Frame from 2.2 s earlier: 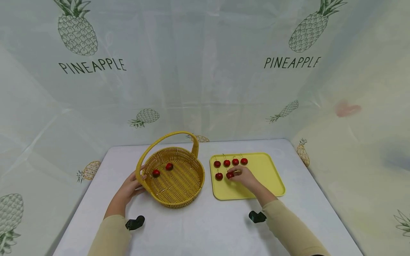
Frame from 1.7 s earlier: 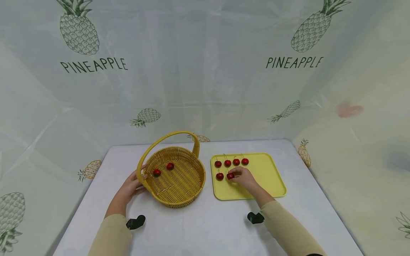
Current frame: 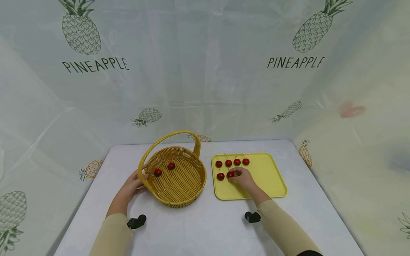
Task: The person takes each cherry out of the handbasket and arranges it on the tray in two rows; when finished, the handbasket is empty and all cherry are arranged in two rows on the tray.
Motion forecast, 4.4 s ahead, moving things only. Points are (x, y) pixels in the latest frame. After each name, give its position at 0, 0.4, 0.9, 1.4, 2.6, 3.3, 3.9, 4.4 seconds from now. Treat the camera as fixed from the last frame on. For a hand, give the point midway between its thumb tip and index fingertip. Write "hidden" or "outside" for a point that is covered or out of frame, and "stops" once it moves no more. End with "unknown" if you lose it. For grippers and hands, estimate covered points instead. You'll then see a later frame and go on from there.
right hand: (231, 178) (231, 177) (231, 176) (221, 169) (184, 170) (175, 166) (171, 167) (168, 167)

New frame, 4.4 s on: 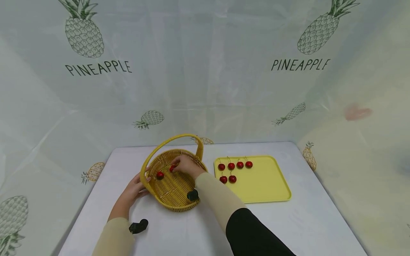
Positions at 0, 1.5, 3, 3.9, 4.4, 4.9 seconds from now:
red cherry: (173, 169) (174, 169) (188, 174) (203, 179) (214, 180) (227, 180)
right hand: (171, 170) (171, 171) (183, 179) (200, 184) (213, 185) (226, 185)

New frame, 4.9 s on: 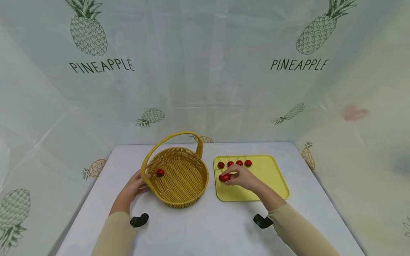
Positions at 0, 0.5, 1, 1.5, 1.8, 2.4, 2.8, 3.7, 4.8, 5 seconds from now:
red cherry: (226, 178) (233, 181) (240, 179) stops
right hand: (224, 182) (233, 184) (240, 181) (243, 180) (245, 179) (245, 178) (245, 177) (245, 177) (232, 170) (223, 170)

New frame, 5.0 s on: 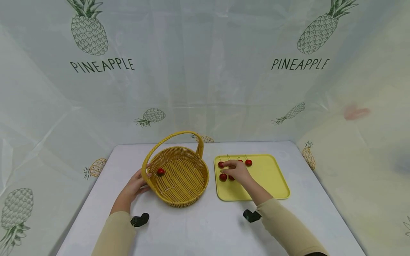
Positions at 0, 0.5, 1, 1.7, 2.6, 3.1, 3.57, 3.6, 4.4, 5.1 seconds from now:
right hand: (223, 170) (203, 172) (186, 176) (171, 174) (161, 174) (159, 175) (157, 179) (157, 179) (162, 179) (166, 176)

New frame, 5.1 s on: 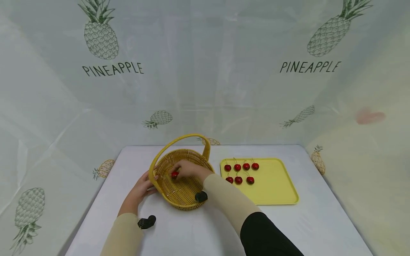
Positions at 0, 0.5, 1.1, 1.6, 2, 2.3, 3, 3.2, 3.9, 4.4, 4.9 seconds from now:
red cherry: (175, 174) (181, 196) (182, 189) (185, 187) (196, 182) (208, 180) (239, 179) (245, 178) (259, 178) stops
right hand: (173, 179) (182, 179) (179, 192) (183, 191) (193, 186) (206, 184) (238, 183) (244, 181) (260, 180) stops

